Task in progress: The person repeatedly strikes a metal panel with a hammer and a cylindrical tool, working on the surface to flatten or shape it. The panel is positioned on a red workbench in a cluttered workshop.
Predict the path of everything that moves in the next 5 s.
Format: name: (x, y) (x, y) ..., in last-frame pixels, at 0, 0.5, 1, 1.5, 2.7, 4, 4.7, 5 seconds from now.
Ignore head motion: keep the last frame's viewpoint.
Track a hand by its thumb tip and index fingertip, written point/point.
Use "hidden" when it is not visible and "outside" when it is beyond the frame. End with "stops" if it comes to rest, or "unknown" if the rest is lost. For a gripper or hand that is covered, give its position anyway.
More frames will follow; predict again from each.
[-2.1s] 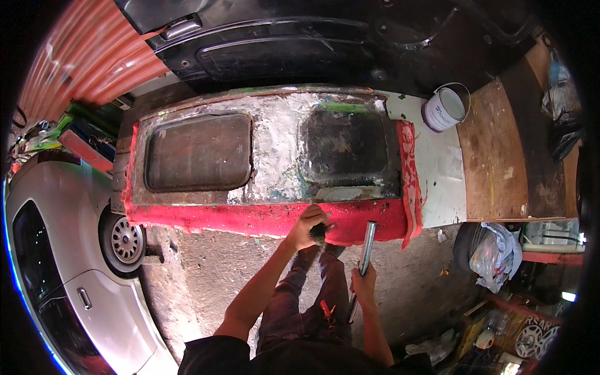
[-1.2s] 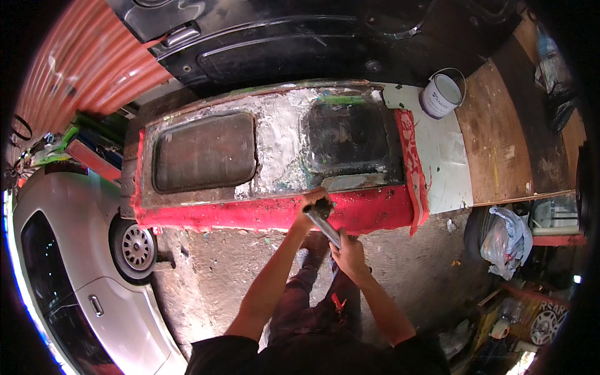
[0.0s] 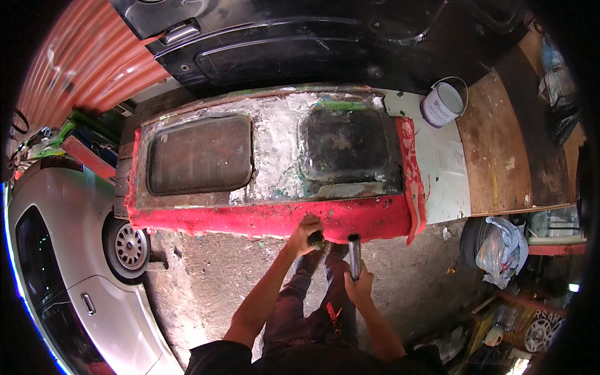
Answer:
metal pipe: (355, 263) (354, 263) (358, 260) (333, 259) (358, 261) (345, 244) (362, 260) (360, 250)
dark-handled chisel: (315, 236) (323, 225) (321, 224) (317, 218) (326, 218) (329, 211) (330, 218) (324, 211)
left hand: (323, 240)/(320, 232) (334, 228)/(330, 221) (331, 228)/(327, 222) (329, 222)/(322, 218) (335, 222)/(330, 215) (339, 213)/(334, 209) (337, 218)/(333, 213) (332, 212)/(326, 207)
right hand: (347, 271)/(353, 268) (342, 274)/(351, 261) (348, 267)/(354, 261) (327, 257)/(334, 248) (346, 269)/(353, 262) (339, 252)/(345, 247) (346, 258)/(351, 257) (349, 253)/(352, 253)

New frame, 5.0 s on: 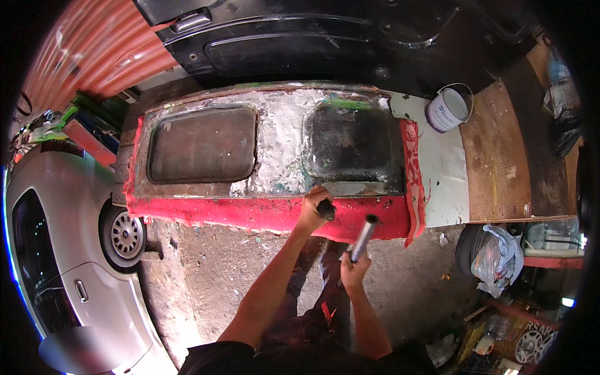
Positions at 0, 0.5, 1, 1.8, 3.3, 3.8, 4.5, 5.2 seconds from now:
metal pipe: (359, 248) (370, 261) (368, 260) (349, 241) (371, 260) (357, 242) (372, 248) (383, 252)
dark-handled chisel: (324, 207) (333, 215) (330, 206) (324, 203) (340, 208) (339, 203) (329, 204) (335, 203)
left hand: (333, 208)/(327, 203) (342, 215)/(336, 210) (339, 209)/(334, 204) (331, 202)/(328, 195) (345, 206)/(341, 203) (344, 201)/(340, 199) (337, 206)/(332, 198) (341, 203)/(338, 199)
right hand: (348, 251)/(351, 251) (358, 262)/(362, 257) (352, 258)/(356, 255) (343, 245)/(348, 237) (357, 260)/(360, 259) (353, 247)/(358, 246) (358, 249)/(361, 246) (368, 253)/(371, 250)

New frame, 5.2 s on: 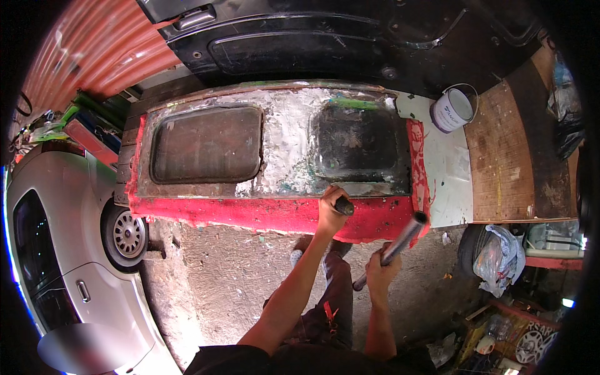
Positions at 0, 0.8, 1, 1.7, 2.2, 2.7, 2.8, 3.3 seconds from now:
metal pipe: (389, 254) (386, 255) (382, 259) (394, 250) (391, 255) (392, 251) (398, 253) (408, 258)
dark-handled chisel: (342, 204) (348, 216) (349, 212) (347, 208) (352, 205) (353, 201) (354, 201) (358, 199)
left hand: (348, 204)/(345, 201) (354, 219)/(351, 209) (354, 210)/(351, 205) (353, 209)/(350, 201) (357, 205)/(354, 199) (358, 200)/(354, 195) (360, 201)/(355, 195) (363, 199)/(359, 193)
right hand: (374, 255)/(378, 252) (373, 256)/(377, 253) (370, 259)/(373, 257) (382, 248)/(386, 246) (379, 256)/(381, 254) (381, 250)/(387, 243) (389, 252)/(394, 246) (395, 254)/(402, 249)

